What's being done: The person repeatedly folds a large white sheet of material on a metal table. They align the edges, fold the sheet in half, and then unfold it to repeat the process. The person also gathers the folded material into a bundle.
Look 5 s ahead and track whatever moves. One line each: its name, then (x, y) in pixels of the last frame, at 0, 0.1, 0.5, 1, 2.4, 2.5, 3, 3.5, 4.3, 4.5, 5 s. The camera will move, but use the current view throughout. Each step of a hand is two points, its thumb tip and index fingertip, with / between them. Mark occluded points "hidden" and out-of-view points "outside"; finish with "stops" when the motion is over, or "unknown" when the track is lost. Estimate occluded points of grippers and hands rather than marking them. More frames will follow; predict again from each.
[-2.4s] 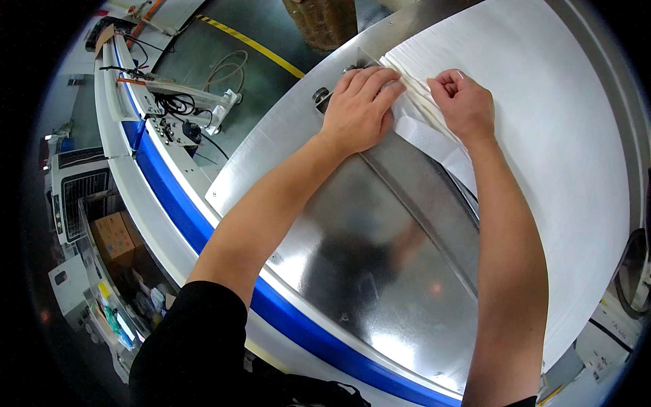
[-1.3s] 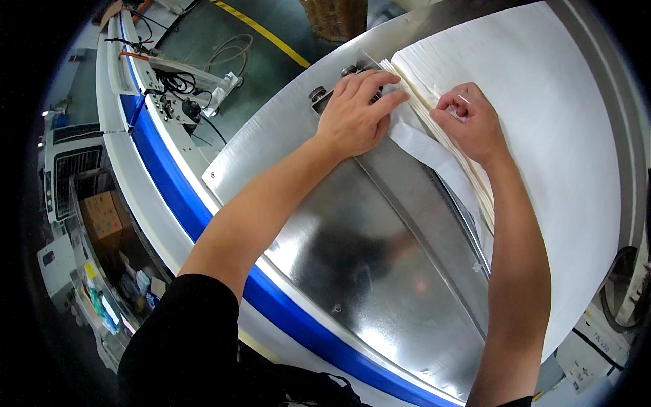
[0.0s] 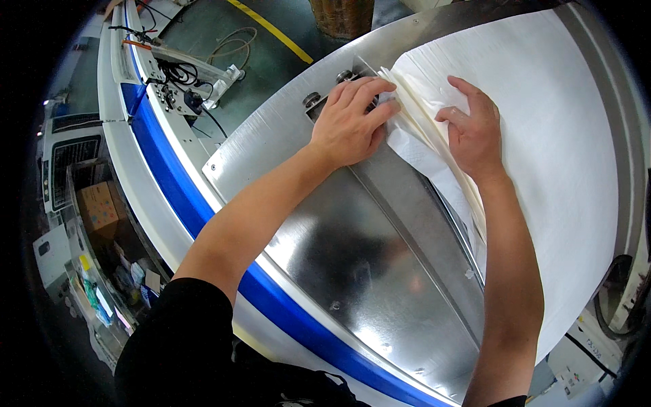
white sheet offcut: (444, 168) (444, 171) (443, 165) (430, 177) (498, 317) (496, 316) (502, 339) (433, 344) outside outside hidden
left hand: (377, 121)/(398, 106) (378, 120)/(400, 106) (381, 119)/(401, 106) (372, 127)/(402, 107) (317, 43)/(326, 37) (310, 44)/(321, 37) (311, 66)/(323, 48) (303, 259)/(302, 245) (372, 399)/(392, 389) (365, 381)/(377, 376) (417, 350)/(433, 345)
right hand: (452, 117)/(449, 117) (444, 119)/(442, 119) (449, 113)/(450, 115) (429, 130)/(432, 129) (512, 362)/(515, 360) (509, 364)/(511, 360) (504, 394)/(505, 392) (445, 364)/(455, 359) outside outside (384, 396)/(388, 394)

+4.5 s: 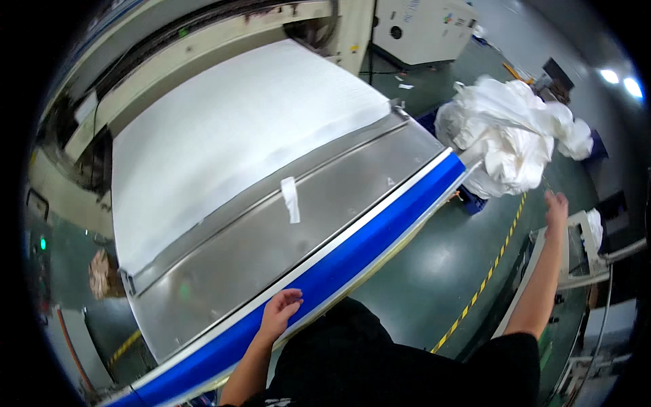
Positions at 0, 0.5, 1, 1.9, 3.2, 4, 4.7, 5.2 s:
small white scrap strip: (291, 199) (291, 199) (291, 197) (457, 172) hidden hidden hidden hidden
left hand: (298, 306)/(300, 293) (298, 251)/(294, 235) (302, 231)/(297, 221) (377, 229)/(373, 223) (356, 270)/(349, 267) (332, 189)/(322, 172) (335, 194)/(324, 175) (339, 194)/(327, 172)
right hand: (548, 191)/(559, 193) (401, 271)/(403, 266) (410, 245)/(409, 240) (458, 184)/(455, 183) (400, 161)/(400, 159) (396, 111)/(395, 112) (397, 113)/(398, 114) (408, 119)/(410, 119)

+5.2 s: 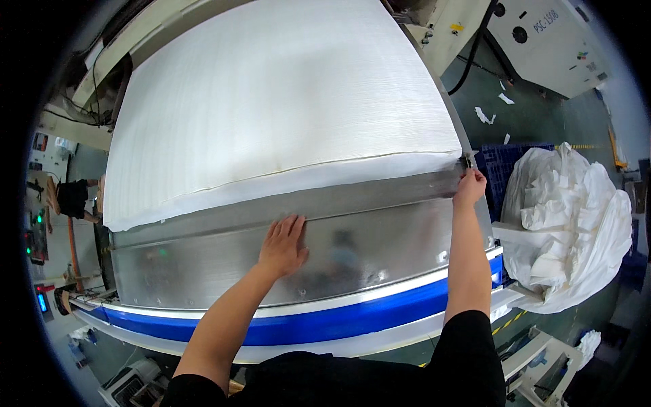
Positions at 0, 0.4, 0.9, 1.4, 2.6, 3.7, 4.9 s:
long pleated white pack: (290, 179) (290, 179) (290, 179) (290, 179) (290, 179) (166, 210) (228, 208)
left hand: (304, 251)/(301, 217) (282, 267)/(274, 248) (234, 290)/(225, 276) (157, 266)/(151, 254) (123, 239)/(114, 232) (119, 239)/(115, 230) (103, 237)/(104, 232)
right hand: (468, 168)/(472, 169) (429, 207)/(431, 204) (345, 228)/(346, 225) (196, 243)/(202, 240) (114, 207)/(118, 202) (126, 218)/(135, 216) (449, 159)/(449, 149)

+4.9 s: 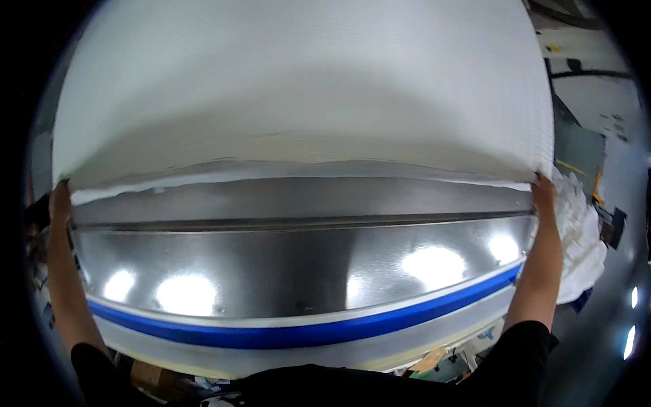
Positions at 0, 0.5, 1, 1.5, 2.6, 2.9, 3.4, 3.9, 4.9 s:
long pleated white pack: (305, 163) (242, 140) (294, 323) (266, 322) (192, 327) stops
long pleated white pack: hidden hidden hidden hidden (282, 64) (282, 64) (282, 64) (282, 64) (238, 105)
left hand: (64, 189)/(64, 181) (50, 226)/(52, 215) (116, 322)/(119, 319) (104, 307)/(103, 305) (137, 255)/(136, 252) (112, 221)/(102, 210) (115, 213)/(105, 197) (87, 190)/(70, 179) (83, 193)/(77, 179)
right hand: (534, 183)/(535, 172) (576, 213)/(576, 198) (520, 289)/(518, 284) (518, 294)/(518, 290) (422, 269)/(427, 264) (203, 213)/(214, 202) (72, 149)/(77, 140) (75, 140)/(82, 132) (119, 144)/(140, 141)

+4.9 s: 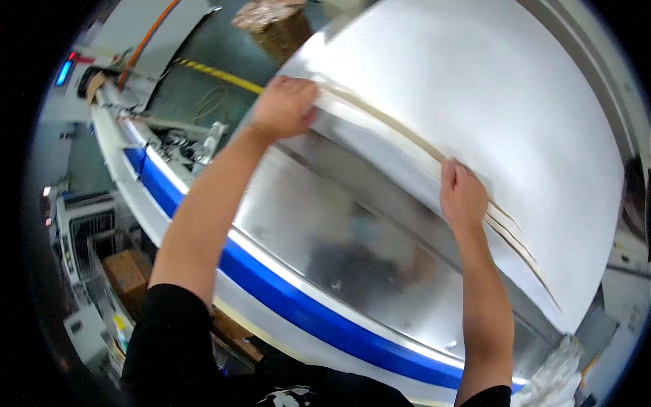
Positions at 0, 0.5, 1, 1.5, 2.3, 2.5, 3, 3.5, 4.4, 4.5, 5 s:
long pleated white pack: (412, 158) (444, 205) (457, 242) (467, 230) (385, 360) (377, 346) (365, 352) (378, 361) (276, 351) (276, 351) hidden
thin white sheet strip: hidden hidden hidden hidden hidden hidden hidden (464, 369) (382, 356) (412, 368) outside
left hand: (305, 111)/(313, 93) (303, 75)/(306, 74) (244, 66)/(241, 60) (257, 55)/(268, 54) (184, 240)/(185, 238) (204, 244)/(199, 237) (179, 224)/(177, 218) (189, 234)/(186, 216) (356, 333)/(363, 326) (367, 332)/(375, 325) (328, 259)/(328, 245)
right hand: (446, 162)/(448, 174) (566, 298)/(556, 307) (564, 328)/(564, 324) (575, 345)/(578, 335) (508, 401)/(508, 400) (507, 401)/(507, 402) (507, 398)/(508, 397) (489, 395)/(491, 384) (421, 377)/(431, 365) (452, 391)/(463, 379) (535, 406)/outside

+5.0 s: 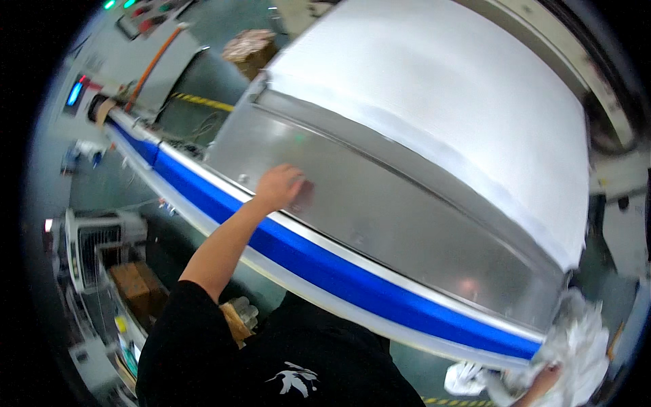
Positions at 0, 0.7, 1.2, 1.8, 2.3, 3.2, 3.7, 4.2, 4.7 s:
white sheet offcut: (432, 148) (385, 125) (404, 147) (453, 179) (469, 199) (401, 278) (386, 293) hidden hidden
left hand: (298, 183)/(299, 175) (282, 88)/(286, 71) (264, 96)/(276, 84) (253, 87)/(255, 84) (244, 85)/(244, 88) (217, 167)/(217, 154) (387, 286)/(398, 274) (423, 238)/(431, 226) (467, 239)/(471, 235)
right hand: (552, 361)/(560, 363) (382, 167)/(384, 159) (360, 112)/(372, 129) (544, 231)/(543, 242) (568, 256)/(565, 261) (536, 358)/(531, 356) (403, 304)/(412, 287) (547, 383)/(546, 383) (574, 292)/(570, 291)

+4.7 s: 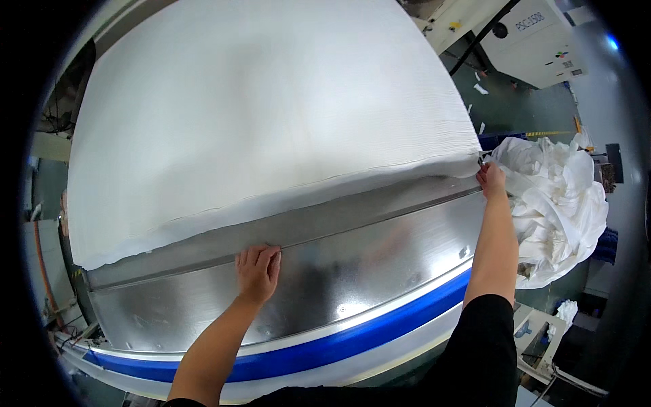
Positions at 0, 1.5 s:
left hand: (277, 257)/(276, 250) (268, 270)/(263, 252)
right hand: (485, 161)/(480, 163) (468, 179)/(473, 177)

